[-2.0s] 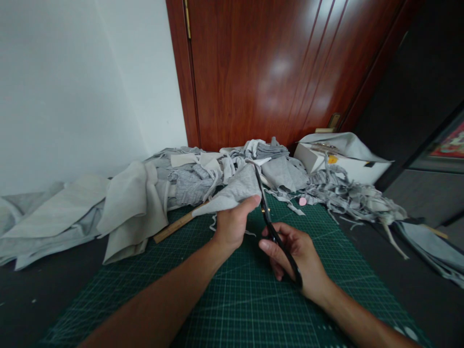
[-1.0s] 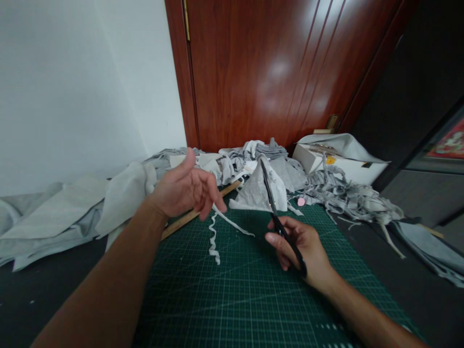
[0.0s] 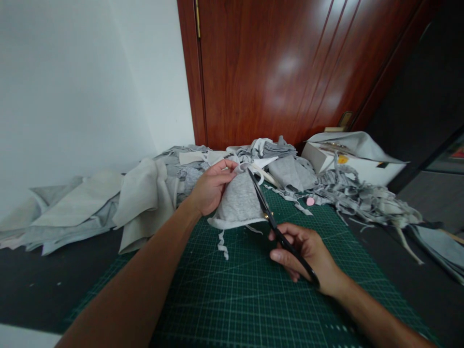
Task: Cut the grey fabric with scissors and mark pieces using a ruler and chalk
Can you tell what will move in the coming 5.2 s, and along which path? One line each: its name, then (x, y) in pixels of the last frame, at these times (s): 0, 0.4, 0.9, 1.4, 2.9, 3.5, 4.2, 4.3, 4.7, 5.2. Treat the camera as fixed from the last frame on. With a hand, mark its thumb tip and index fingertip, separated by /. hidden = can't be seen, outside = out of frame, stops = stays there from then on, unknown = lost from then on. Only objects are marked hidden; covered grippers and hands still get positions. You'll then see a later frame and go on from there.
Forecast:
black scissors: (278, 233) (278, 232) (278, 232) (278, 230) (282, 223) stops
small grey fabric piece: (238, 201) (239, 200) (232, 196) (235, 187) (251, 185) stops
left hand: (240, 180)/(238, 170) (240, 176)/(228, 164) (236, 175)/(227, 163) (225, 150)/(221, 158) (258, 124)/(248, 142) (262, 124)/(253, 144) stops
right hand: (266, 262)/(271, 244) (266, 260)/(272, 242) (265, 260)/(271, 243) (266, 260)/(272, 243) (274, 250)/(273, 231) (275, 246)/(275, 232) (274, 243)/(275, 232) (273, 243)/(275, 231) (271, 244)/(276, 232) (271, 250)/(277, 232)

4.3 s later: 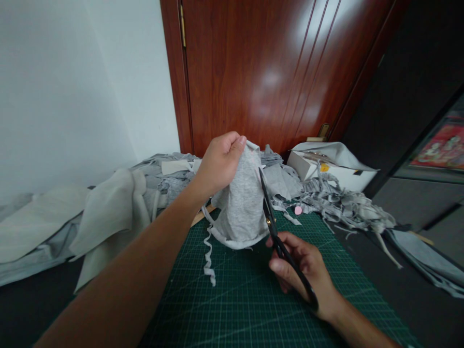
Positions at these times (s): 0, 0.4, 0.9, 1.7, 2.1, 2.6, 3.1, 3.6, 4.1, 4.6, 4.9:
left hand: (249, 135)/(238, 155) (249, 135)/(236, 154) (250, 136)/(239, 156) (257, 143)/(246, 161) (257, 143)/(246, 161) (259, 156)/(253, 160) (259, 150)/(252, 157) (259, 146)/(253, 163) (264, 151)/(256, 168) (268, 153)/(257, 171) (268, 154)/(258, 172)
right hand: (266, 267)/(267, 250) (264, 268)/(268, 251) (264, 276)/(269, 251) (267, 270)/(269, 248) (263, 267)/(269, 249) (261, 265)/(267, 248) (262, 266)/(268, 249) (265, 272)/(270, 248) (267, 268)/(270, 246) stops

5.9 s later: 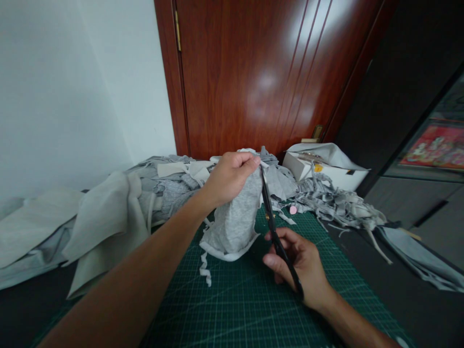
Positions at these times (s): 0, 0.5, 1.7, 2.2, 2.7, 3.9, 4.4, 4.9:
black scissors: (274, 236) (274, 236) (275, 235) (275, 235) (281, 221) (273, 221) stops
small grey fabric piece: (237, 213) (236, 214) (234, 217) (233, 218) (239, 215) (247, 271) (249, 276) (247, 276)
left hand: (263, 159)/(252, 177) (259, 172)/(256, 177) (261, 169)/(252, 184) (261, 170)/(254, 185) (256, 163)/(252, 178) (216, 221)/(221, 215) (224, 291)/(221, 295) (216, 320)/(221, 247)
right hand: (258, 263)/(265, 242) (257, 259)/(265, 244) (259, 259)/(266, 241) (257, 257)/(266, 243) (268, 241)/(274, 227) (280, 245)/(280, 227) (268, 301)/(274, 311) (292, 323)/(271, 246)

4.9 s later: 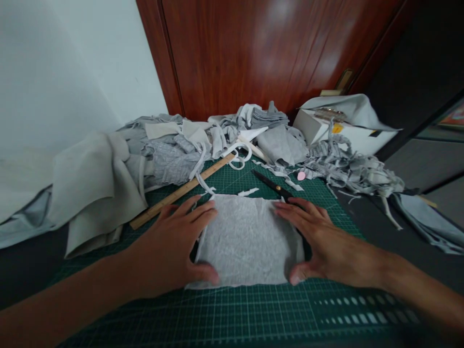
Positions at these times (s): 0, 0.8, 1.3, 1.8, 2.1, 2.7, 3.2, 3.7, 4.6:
small grey fabric piece: (246, 240) (249, 243) (249, 243) (248, 243) (267, 227) (165, 144) (178, 150) (176, 155) (176, 155)
left hand: (215, 277)/(219, 213) (209, 276)/(212, 207) (200, 273)/(211, 209) (202, 249)/(205, 260) (246, 227)/(246, 231) (166, 143)/(159, 140) (185, 167)/(180, 170) (177, 168)/(173, 161) (196, 186)/(201, 173)
right hand: (289, 280)/(273, 212) (307, 275)/(284, 231) (312, 267)/(291, 238) (294, 224)/(285, 230) (263, 193)/(257, 197) (275, 189)/(273, 182) (273, 199)/(270, 187) (272, 200)/(268, 188) (232, 134)/(233, 128)

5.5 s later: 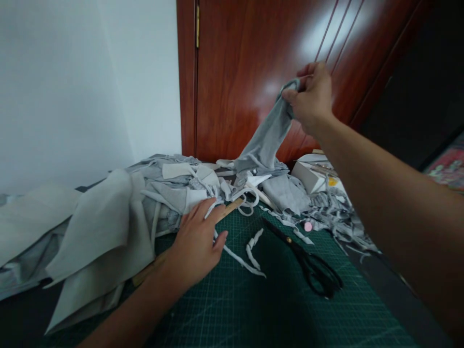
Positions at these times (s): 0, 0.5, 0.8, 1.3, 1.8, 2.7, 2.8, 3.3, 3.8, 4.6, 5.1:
large grey fabric piece: (272, 181) (296, 203) (270, 263) (300, 213) (307, 217) (260, 259) (247, 302) (245, 315) (243, 283) (248, 290) (247, 304)
left hand: (222, 229)/(226, 206) (283, 221)/(293, 200) (283, 188)/(291, 198) (270, 209)/(260, 193) (243, 179)/(231, 166) (180, 198)/(167, 186) (171, 236)/(167, 232) outside/(274, 322) (250, 305)/(260, 266) (244, 309)/(262, 270) (244, 323)/(262, 276)

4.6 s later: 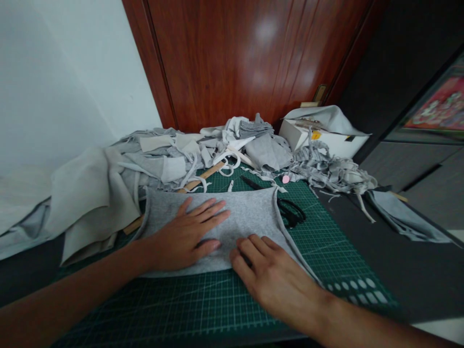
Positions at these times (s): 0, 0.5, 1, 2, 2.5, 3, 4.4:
black scissors: (283, 206) (283, 206) (283, 206) (278, 198) (303, 195) (297, 188) (297, 188)
large grey fabric piece: (221, 232) (219, 241) (221, 245) (203, 245) (203, 245) (205, 245) (216, 248)
left hand: (216, 243)/(231, 216) (214, 252)/(230, 220) (220, 235)/(224, 223) (275, 277)/(279, 224) (276, 279)/(281, 224) (264, 238)/(268, 207) (255, 229)/(265, 230)
right hand: (239, 266)/(233, 261) (251, 283)/(246, 283) (247, 307)/(245, 310) (290, 214)/(289, 210) (317, 206)/(319, 208) (271, 203)/(272, 206) (283, 203)/(283, 208)

